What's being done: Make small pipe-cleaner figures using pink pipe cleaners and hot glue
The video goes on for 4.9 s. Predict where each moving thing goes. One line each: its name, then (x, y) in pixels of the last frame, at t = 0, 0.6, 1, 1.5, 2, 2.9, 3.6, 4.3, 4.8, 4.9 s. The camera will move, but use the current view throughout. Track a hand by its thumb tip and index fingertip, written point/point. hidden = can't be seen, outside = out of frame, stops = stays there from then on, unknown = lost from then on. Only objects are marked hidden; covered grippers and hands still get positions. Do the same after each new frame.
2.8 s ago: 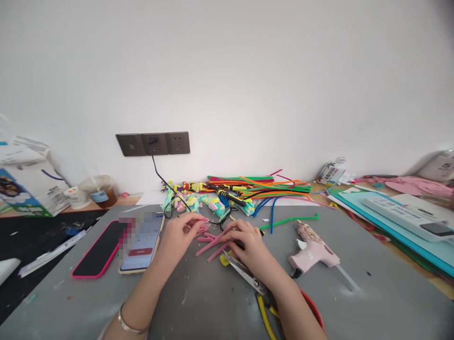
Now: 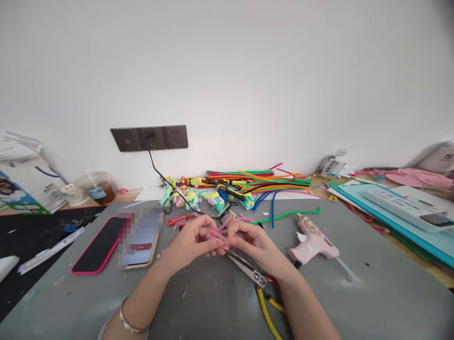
pink pipe cleaner pieces: (221, 236) (220, 230) (227, 230) (230, 231) (231, 228) (232, 225) (232, 225) (227, 233) stops
left hand: (225, 239)/(215, 237) (218, 222)/(213, 232) (224, 228)/(218, 240) (228, 241)/(224, 253) (224, 239)/(228, 248) (225, 237)/(224, 254) (216, 230)/(224, 231) (224, 228)/(222, 229) (224, 231)/(208, 231) (226, 236)/(207, 233)
right hand: (230, 236)/(230, 245) (225, 231)/(229, 228) (230, 228)/(231, 230) (228, 229)/(231, 231) (227, 230)/(230, 234) (230, 227)/(231, 222) (233, 223)/(231, 224) (225, 234)/(226, 241) (226, 238)/(229, 242) (226, 242)/(230, 244)

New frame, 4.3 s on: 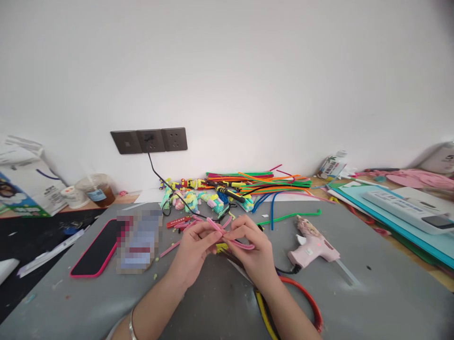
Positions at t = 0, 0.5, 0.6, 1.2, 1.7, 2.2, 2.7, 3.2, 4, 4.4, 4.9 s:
pink pipe cleaner pieces: (226, 236) (224, 238) (225, 239) (229, 258) (226, 235) (224, 242) (222, 242) (222, 237) (194, 220) (198, 224) hidden
pink pipe cleaner pieces: hidden hidden hidden hidden hidden hidden hidden hidden (215, 236) (213, 233) (221, 213)
left hand: (223, 231)/(220, 231) (222, 234)/(207, 234) (224, 239)/(206, 236) (234, 277)/(210, 251) (227, 249)/(227, 251) (228, 251)/(226, 259) (230, 242)/(228, 251) (228, 241)/(226, 248) (197, 217)/(198, 217) (200, 220)/(201, 221) (207, 222)/(206, 223)
right hand: (224, 236)/(225, 244) (224, 241)/(228, 245) (225, 245)/(229, 247) (230, 261)/(231, 253) (224, 236)/(229, 237) (225, 234)/(226, 235) (223, 235)/(227, 233) (222, 234)/(221, 232) (231, 227)/(225, 228) (226, 226)/(218, 228) (226, 209)/(225, 212)

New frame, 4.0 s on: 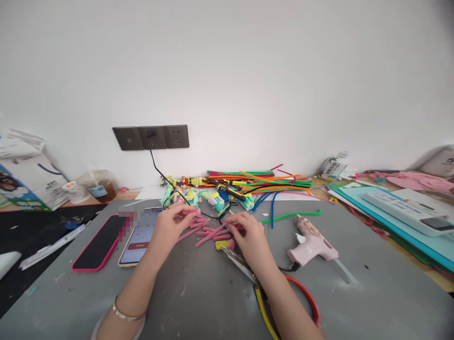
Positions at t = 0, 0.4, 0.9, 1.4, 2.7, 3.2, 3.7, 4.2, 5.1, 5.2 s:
pink pipe cleaner pieces: (215, 233) (213, 231) (222, 211) (223, 217) (222, 226) (223, 233) (220, 226) (221, 230) (227, 217) (222, 225)
left hand: (198, 214)/(198, 214) (201, 217)/(201, 218) (208, 219)/(207, 220) (215, 223)/(214, 222) (211, 222)/(210, 228) (215, 227)/(213, 233) (217, 222)/(214, 232) (223, 245)/(216, 256) (219, 224)/(218, 224) (218, 221)/(217, 223)
right hand: (231, 224)/(225, 226) (226, 224)/(218, 226) (227, 207)/(226, 210) (219, 215)/(220, 221) (223, 224)/(223, 228) (223, 231)/(223, 240) (215, 229)/(219, 229) (219, 229)/(220, 227) (225, 216)/(231, 220) (223, 221)/(227, 227)

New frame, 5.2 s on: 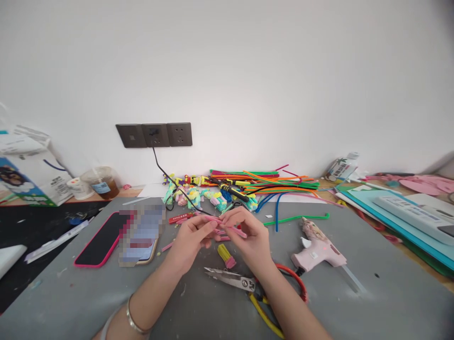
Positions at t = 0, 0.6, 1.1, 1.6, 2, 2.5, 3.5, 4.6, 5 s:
pink pipe cleaner pieces: (224, 226) (219, 230) (222, 235) (224, 226) (220, 227) (219, 225) hidden hidden hidden
pink pipe cleaner pieces: (221, 234) (221, 234) (221, 234) (221, 234) (221, 234) (221, 234) (212, 217) (211, 220) (211, 228)
left hand: (220, 222)/(219, 224) (216, 219)/(213, 218) (225, 241)/(201, 233) (225, 235)/(218, 234) (220, 231)/(220, 235) (219, 228)/(218, 235) (198, 215)/(199, 216) (207, 217)/(203, 221) (209, 219)/(205, 225)
right hand: (225, 222)/(229, 228) (221, 227)/(218, 233) (223, 236)/(224, 238) (221, 229)/(225, 221) (222, 222)/(222, 225) (225, 217)/(222, 225) (229, 218)/(225, 222) (219, 223)/(221, 227) (218, 228)/(220, 236)

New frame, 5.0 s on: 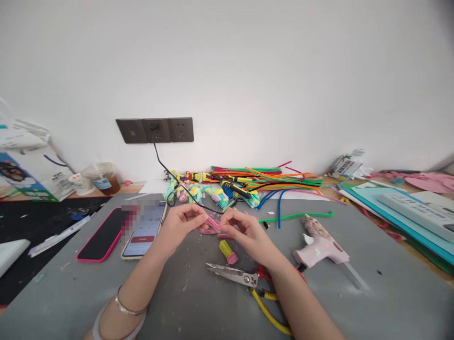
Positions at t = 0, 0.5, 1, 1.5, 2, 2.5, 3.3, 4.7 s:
pink pipe cleaner pieces: (213, 224) (214, 217) (220, 215) (226, 225) (229, 217) (227, 218) (226, 225) (227, 224)
left hand: (211, 215)/(207, 221) (210, 215)/(209, 216) (213, 211)/(207, 221) (227, 241)/(220, 248) (220, 223)/(221, 224) (214, 219)/(217, 223) (222, 218)/(220, 223) (230, 231)/(220, 243)
right hand: (220, 224)/(222, 232) (222, 219)/(223, 224) (228, 220)/(228, 215) (226, 224)/(228, 224) (228, 216)/(232, 217) (227, 217)/(231, 218) (223, 223)/(223, 229) (226, 230)/(229, 234)

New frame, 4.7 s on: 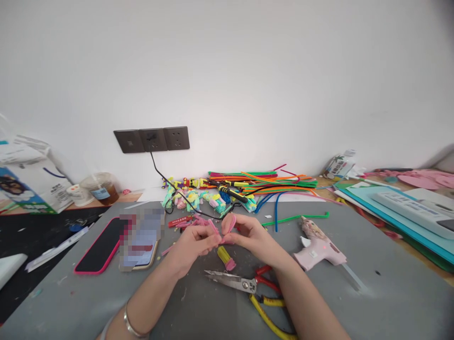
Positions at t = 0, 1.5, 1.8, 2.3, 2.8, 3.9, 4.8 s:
left hand: (226, 237)/(218, 250) (227, 238)/(225, 255) (220, 235)/(216, 253) (219, 237)/(217, 254) (218, 228)/(228, 252) (223, 237)/(223, 258) (222, 230)/(224, 252)
right hand: (223, 236)/(226, 240) (223, 225)/(228, 226) (221, 223)/(228, 225) (225, 219)/(226, 224) (225, 220)/(225, 229) (220, 229)/(222, 228) (220, 226)/(221, 228)

